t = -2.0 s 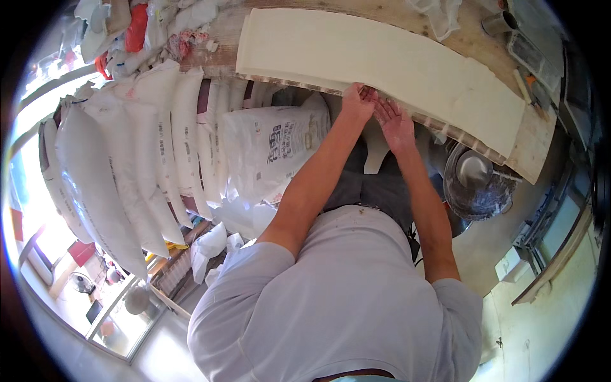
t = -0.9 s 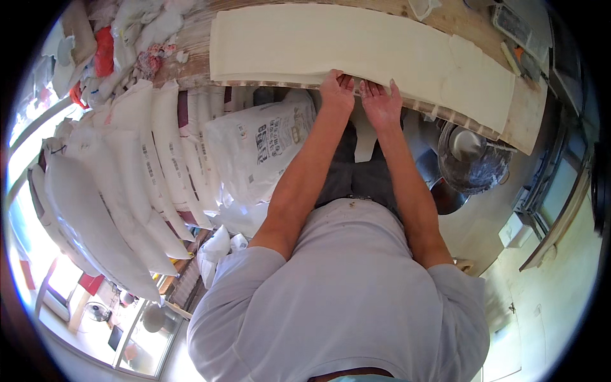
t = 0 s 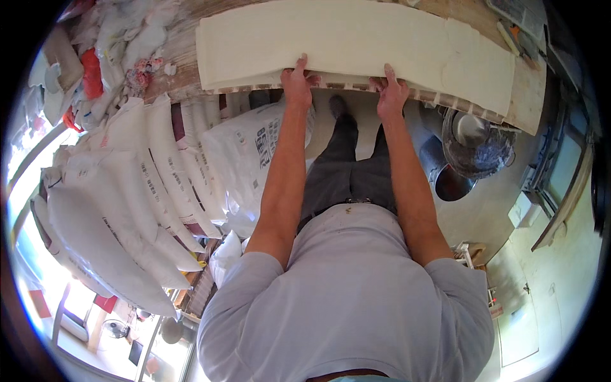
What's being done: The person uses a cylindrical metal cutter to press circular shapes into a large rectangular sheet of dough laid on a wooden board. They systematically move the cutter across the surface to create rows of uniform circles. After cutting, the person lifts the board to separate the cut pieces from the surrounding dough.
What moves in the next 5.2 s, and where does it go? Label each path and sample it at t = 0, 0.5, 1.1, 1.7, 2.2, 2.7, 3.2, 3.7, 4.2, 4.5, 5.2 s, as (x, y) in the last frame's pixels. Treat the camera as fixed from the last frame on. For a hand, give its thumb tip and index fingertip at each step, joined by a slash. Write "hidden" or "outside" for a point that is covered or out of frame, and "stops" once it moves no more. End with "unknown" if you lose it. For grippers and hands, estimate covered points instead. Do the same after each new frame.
large rectangular dough sheet: (355, 42) (352, 48) (350, 47) (342, 43) (339, 44) (337, 45) (352, 50) (369, 50) (350, 51) stops
left hand: (303, 55)/(304, 57) (295, 65)/(295, 64) (295, 68)/(302, 68) (276, 67)/(284, 65) (244, 68)/(254, 67) (235, 75)/(239, 71) (238, 77)/(240, 74) (229, 90)/(223, 92) (283, 57)/(260, 40) (276, 64)/(252, 48) (235, 61)/(217, 46)
right hand: (387, 67)/(389, 67) (389, 69)/(393, 66) (398, 77)/(397, 74) (325, 64)/(311, 63) (327, 66)/(323, 62) (325, 67)/(322, 63) (318, 71)/(320, 68) (332, 89)/(337, 87) (402, 56)/(410, 33) (402, 55)/(409, 33) (411, 66)/(415, 40)

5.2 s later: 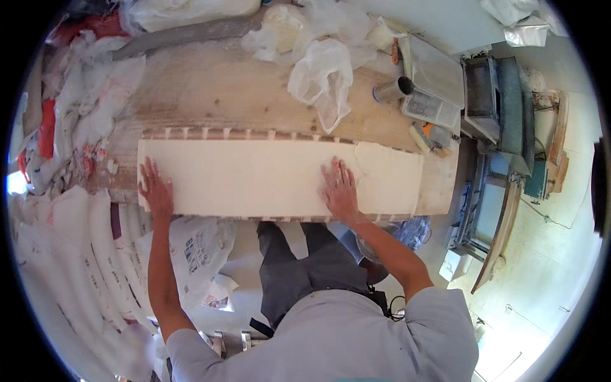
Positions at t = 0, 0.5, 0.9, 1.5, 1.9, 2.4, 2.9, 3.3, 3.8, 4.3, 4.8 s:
cylindrical metal cutter with blue rim: (391, 90) (387, 90) (388, 87) (384, 109) (262, 171) (128, 201) (128, 212) (130, 210) (132, 211) (135, 206) (123, 198)
left hand: (168, 180)/(154, 162) (178, 237)/(183, 228) (231, 210)/(236, 197) (231, 205)/(234, 188) (209, 226)/(202, 224) (167, 205)/(150, 209) (164, 204)/(144, 207) (169, 199)/(152, 197) (170, 203)/(147, 204) (174, 202)/(155, 200) (178, 198)/(156, 191)
right hand: (321, 191)/(325, 167) (382, 89)/(406, 87) (379, 91)/(389, 84) (395, 98)/(385, 99) (271, 179)/(265, 146) (145, 195)/(124, 177) (137, 201)/(117, 193) (140, 200)/(120, 192) (139, 201)/(130, 197) (140, 198)/(132, 198) (124, 182)/(117, 179)

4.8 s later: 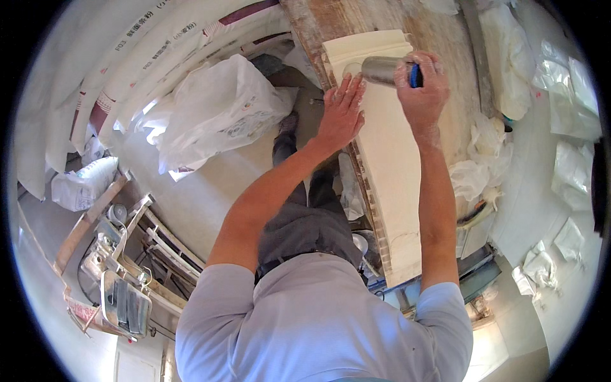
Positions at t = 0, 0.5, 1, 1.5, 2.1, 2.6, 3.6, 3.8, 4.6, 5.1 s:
cylindrical metal cutter with blue rim: (390, 72) (386, 65) (380, 63) (397, 66) (414, 63) (405, 58) (396, 102) (380, 104) (362, 97) (375, 102)
left hand: (361, 114)/(363, 85) (351, 111)/(354, 83) (350, 111)/(353, 84) (363, 105)/(364, 76) (374, 106)/(377, 77) (373, 106)/(377, 78) (356, 128)/(346, 102) (354, 127)/(346, 101) (349, 129)/(340, 99) (346, 125)/(339, 96)
right hand: (401, 65)/(408, 57) (395, 58)/(399, 49) (385, 59)/(386, 52) (408, 56)/(414, 49) (423, 54)/(428, 48) (410, 50)/(412, 44) (388, 102)/(419, 88) (371, 105)/(401, 89) (365, 104)/(366, 99) (365, 104)/(395, 91)

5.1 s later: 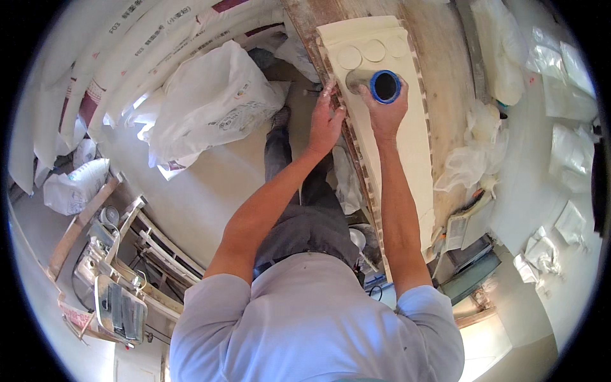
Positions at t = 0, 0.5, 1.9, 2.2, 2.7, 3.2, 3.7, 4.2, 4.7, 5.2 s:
cylindrical metal cutter with blue rim: (371, 84) (404, 81) (399, 78) (429, 74) (415, 69) (406, 67) (415, 73) (394, 108) (381, 113) (365, 104)
left hand: (341, 110)/(333, 81) (357, 121)/(362, 94) (353, 115)/(366, 95) (377, 112)/(385, 87) unknown
right hand: (360, 86)/(391, 73) (393, 81)/(422, 75) (407, 74)/(418, 66) (438, 70)/(449, 63) (421, 63)/(429, 57) (408, 69)/(411, 66) (402, 72)/(418, 69) (381, 115)/(398, 105) (368, 121)/(393, 104) (367, 112)/(370, 107)

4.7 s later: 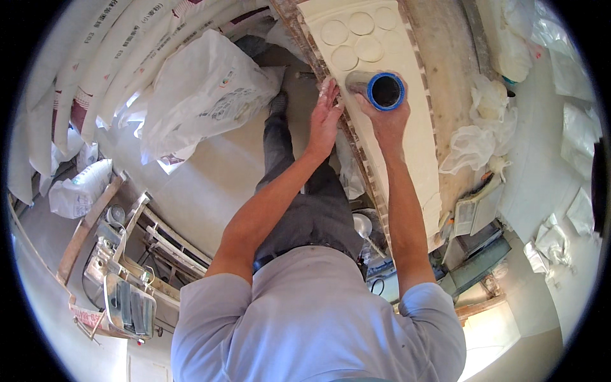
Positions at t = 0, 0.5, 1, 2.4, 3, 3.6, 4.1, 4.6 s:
cylindrical metal cutter with blue rim: (373, 88) (355, 79) (367, 83) (399, 79) (388, 76) (426, 86) (420, 76) (413, 66)
left hand: (341, 108)/(330, 80) (342, 108)/(329, 79) (330, 109)/(322, 79) outside stops
right hand: (359, 98)/(387, 78) (358, 87)/(360, 82) (349, 92)/(369, 79) (388, 87)/(417, 76) (385, 79)/(395, 69) (402, 84)/(428, 75) (401, 77)/(419, 73) (414, 71)/(418, 64)

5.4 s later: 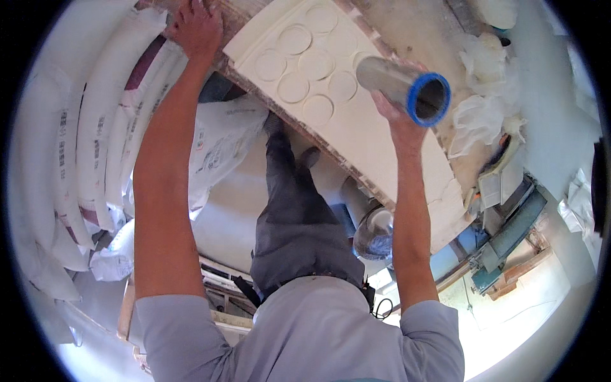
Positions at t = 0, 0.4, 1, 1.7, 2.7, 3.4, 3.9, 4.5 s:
cylindrical metal cutter with blue rim: (401, 86) (360, 140) (353, 145) (354, 140) (383, 117) (369, 112) (380, 113) (407, 95)
right hand: (362, 99)/(387, 75) (338, 154)/(358, 127) (351, 168)/(361, 141) (339, 144)/(368, 131) (358, 124)/(388, 102) (373, 119)/(376, 111) (359, 121)/(388, 106) (381, 101)/(404, 87)

